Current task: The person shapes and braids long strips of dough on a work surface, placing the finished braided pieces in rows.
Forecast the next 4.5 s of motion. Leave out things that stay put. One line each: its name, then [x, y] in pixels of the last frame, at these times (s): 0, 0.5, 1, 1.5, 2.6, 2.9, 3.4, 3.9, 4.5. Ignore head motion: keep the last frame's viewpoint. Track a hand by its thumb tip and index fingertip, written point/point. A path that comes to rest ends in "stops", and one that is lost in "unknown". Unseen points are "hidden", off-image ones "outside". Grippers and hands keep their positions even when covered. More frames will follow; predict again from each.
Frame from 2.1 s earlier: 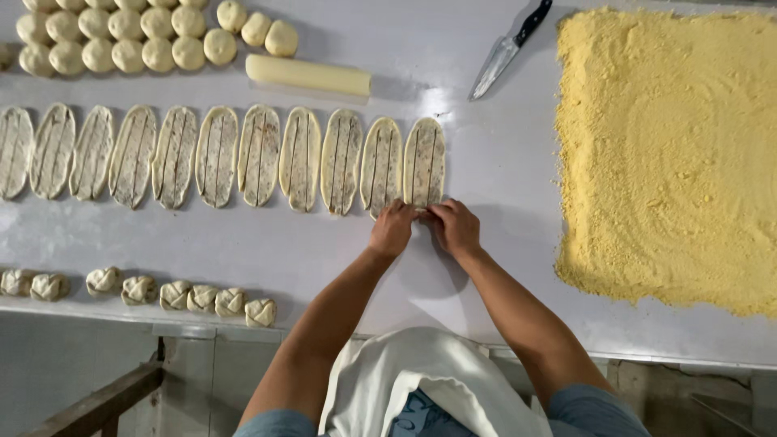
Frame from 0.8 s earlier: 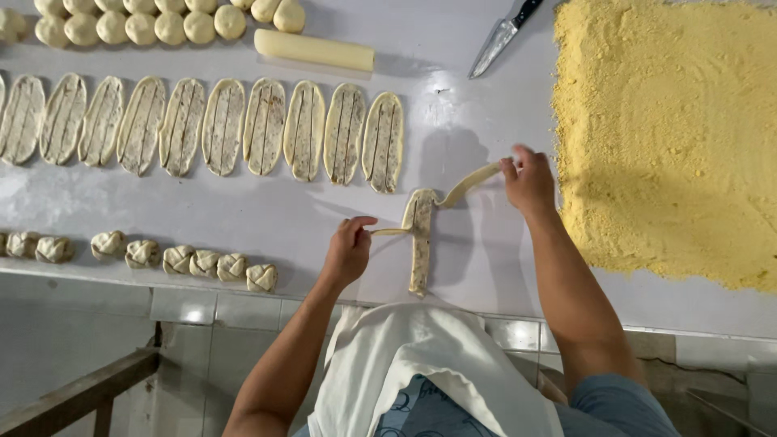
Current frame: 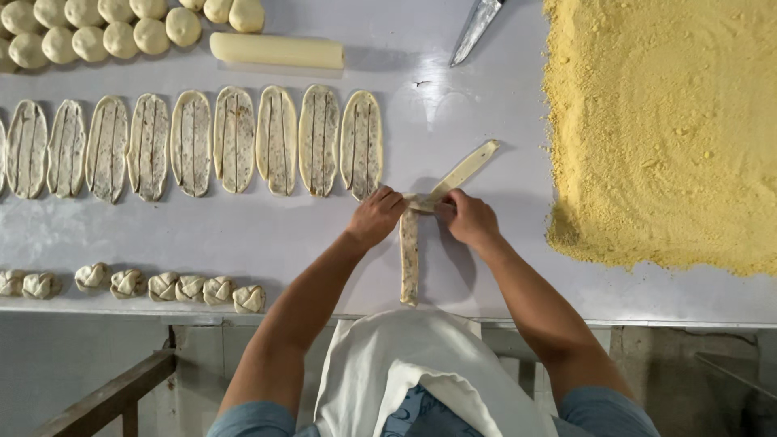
slit filled dough piece: [416, 216] [422, 212] [419, 233] [407, 229] [431, 250] [431, 259] [430, 257] [445, 255] [441, 262]
left hand: [399, 213]/[404, 204] [404, 300]/[409, 284] [385, 282]/[389, 277] [328, 264]/[332, 263] [419, 271]/[416, 235] [406, 262]/[425, 238] [399, 242]/[416, 225] [446, 302]/[448, 266] [429, 269]/[448, 251]
right hand: [437, 207]/[444, 202] [476, 148]/[494, 141] [423, 278]/[427, 262] [405, 253]/[420, 218] [479, 210]/[489, 215] [448, 284]/[452, 271] [403, 318]/[400, 306] [502, 252]/[510, 251] [445, 296]/[446, 291]

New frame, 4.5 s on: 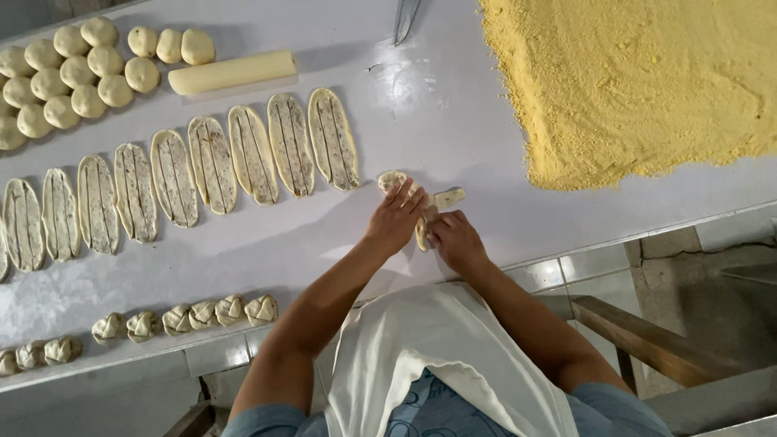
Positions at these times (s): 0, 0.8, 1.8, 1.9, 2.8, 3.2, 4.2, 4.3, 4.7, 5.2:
slit filled dough piece: [419, 204] [415, 190] [375, 196] [364, 197] [349, 222] [345, 215] [364, 263] [367, 259] [355, 234] [367, 234]
left hand: [411, 215]/[424, 193] [433, 232]/[434, 214] [406, 217]/[403, 215] [397, 230]/[392, 220] [364, 231]/[348, 226] [355, 222]/[345, 219] [385, 277]/[380, 269] [379, 269]/[374, 260] [358, 218]/[353, 219] [338, 280]/[335, 274]
right hand: [430, 233]/[429, 229] [450, 190]/[458, 188] [421, 222]/[423, 208] [409, 219]/[409, 210] [367, 225]/[365, 211] [360, 212]/[363, 203] [332, 244]/[328, 233] [329, 239]/[325, 225] [360, 224]/[352, 214] [366, 235]/[377, 214]

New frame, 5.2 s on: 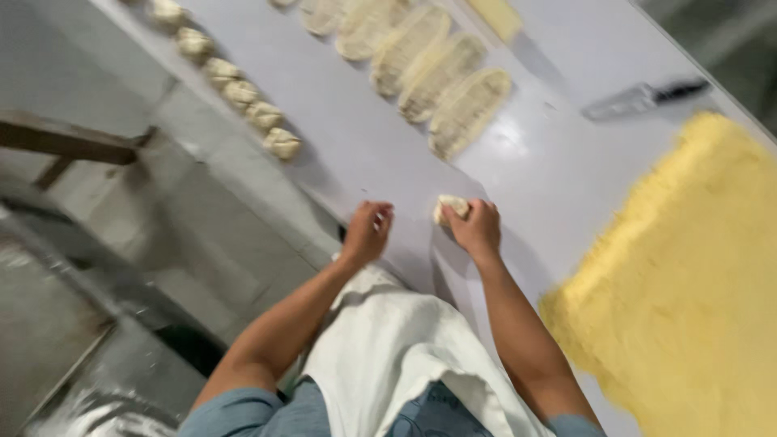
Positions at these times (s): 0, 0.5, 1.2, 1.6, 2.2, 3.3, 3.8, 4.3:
slit filled dough piece: [450, 210] [464, 236] [512, 288] stops
slit filled dough piece: [469, 113] [469, 113] [469, 113] [492, 132] [517, 119] [466, 169] [465, 173] [473, 175]
left hand: [391, 213]/[391, 207] [335, 212]/[336, 206] [440, 155]/[452, 153] [458, 152]/[468, 147] [508, 136]/[513, 134] [461, 171]/[475, 163] [454, 158]/[462, 152] [427, 213]/[430, 214]
right hand: [442, 209]/[465, 205] [464, 233]/[482, 231] [484, 197]/[498, 185] [470, 171]/[485, 161] [522, 146]/[526, 144] [465, 169]/[453, 183] [515, 172]/[534, 186] [520, 185]/[542, 180]

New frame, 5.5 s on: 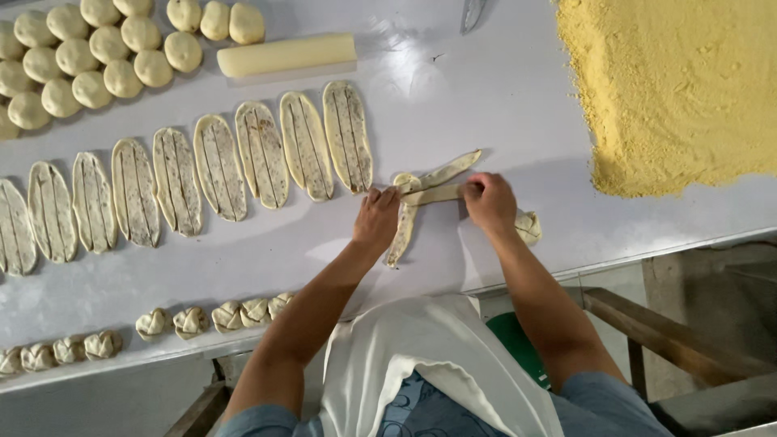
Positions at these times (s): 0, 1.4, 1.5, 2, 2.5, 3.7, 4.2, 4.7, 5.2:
slit filled dough piece: [415, 200] [443, 202] [444, 201] [438, 211] [430, 202] [401, 202] [395, 209] [392, 211] [398, 224]
left hand: [393, 208]/[400, 191] [441, 242]/[442, 209] [441, 244]/[441, 210] [421, 224]/[440, 201] [436, 235]/[440, 215] [429, 241]/[420, 223] [404, 219]/[403, 214] [402, 225]/[391, 214] [393, 213]/[390, 213]
right hand: [463, 184]/[471, 180] [483, 192]/[495, 186] [477, 188]/[490, 185] [436, 247]/[434, 233] [465, 199]/[476, 198] [436, 217]/[432, 212] [411, 210]/[415, 201] [412, 211]/[408, 200] [405, 210]/[408, 213]

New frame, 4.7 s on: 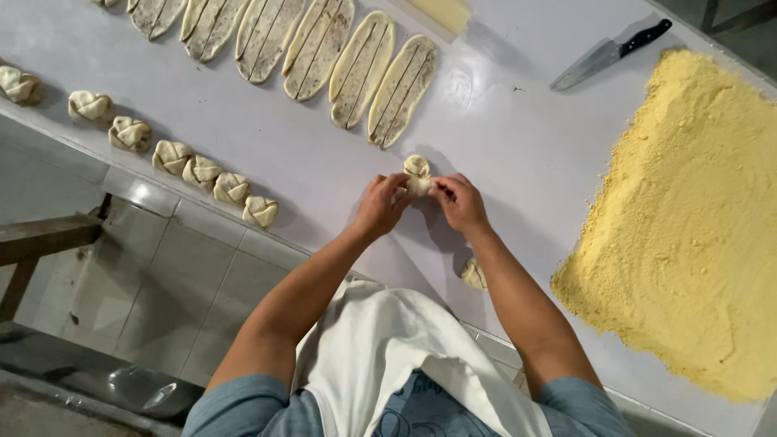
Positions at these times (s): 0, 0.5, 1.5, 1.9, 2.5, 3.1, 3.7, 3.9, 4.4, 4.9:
slit filled dough piece: [418, 177] [416, 192] [418, 194] [407, 188] [398, 198] [514, 213] [531, 244] stops
slit filled dough piece: [402, 91] [402, 91] [402, 91] [402, 91] [402, 91] [402, 91] [402, 91] [402, 91] [434, 88] [442, 68]
left hand: [412, 197]/[408, 181] [412, 181]/[409, 180] [418, 191]/[414, 189] [383, 173]/[384, 168] [360, 205]/[363, 201] [366, 212]/[366, 208] [353, 185]/[356, 181] [384, 159]/[388, 157] [400, 142]/[407, 139] [430, 101]/[433, 95]
right hand: [429, 191]/[432, 179] [423, 186]/[422, 191] [452, 164]/[454, 159] [409, 219]/[408, 191] [399, 203]/[421, 187] [511, 213]/[536, 211] [426, 182]/[434, 172] [422, 167]/[431, 151] [412, 153]/[425, 138] [441, 107]/[444, 102]

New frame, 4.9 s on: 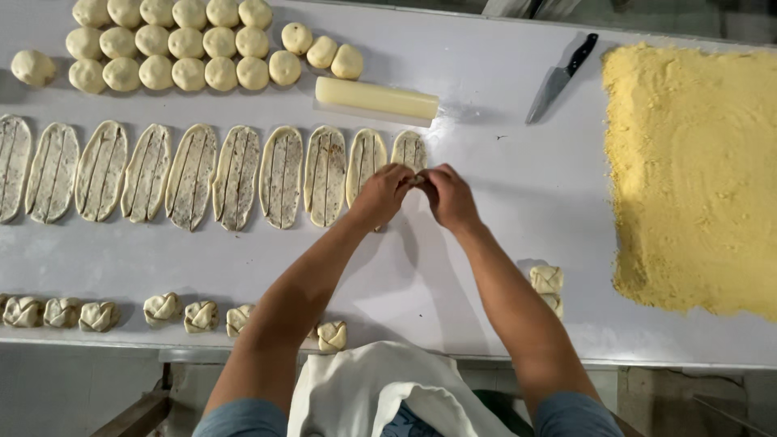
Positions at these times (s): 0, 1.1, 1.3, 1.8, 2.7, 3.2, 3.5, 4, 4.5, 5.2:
slit filled dough piece: [409, 160] [401, 255] [398, 246] [410, 250] [427, 230] [415, 255] [412, 253] [422, 247] [426, 240] [445, 259]
left hand: [410, 186]/[410, 180] [402, 295]/[404, 290] [392, 283]/[394, 277] [401, 269]/[409, 257] [412, 312]/[415, 302] [344, 248]/[349, 251] [335, 240]/[335, 243] [399, 238]/[407, 228] [403, 249]/[409, 233] [404, 235]/[426, 218]
right hand: [420, 187]/[421, 182] [433, 259]/[445, 231] [403, 299]/[404, 282] [410, 248]/[406, 252] [461, 178]/[471, 175] [403, 292]/[410, 281] [393, 276]/[416, 244] [446, 248]/[450, 237] [462, 224]/[468, 224] [405, 288]/[406, 283]

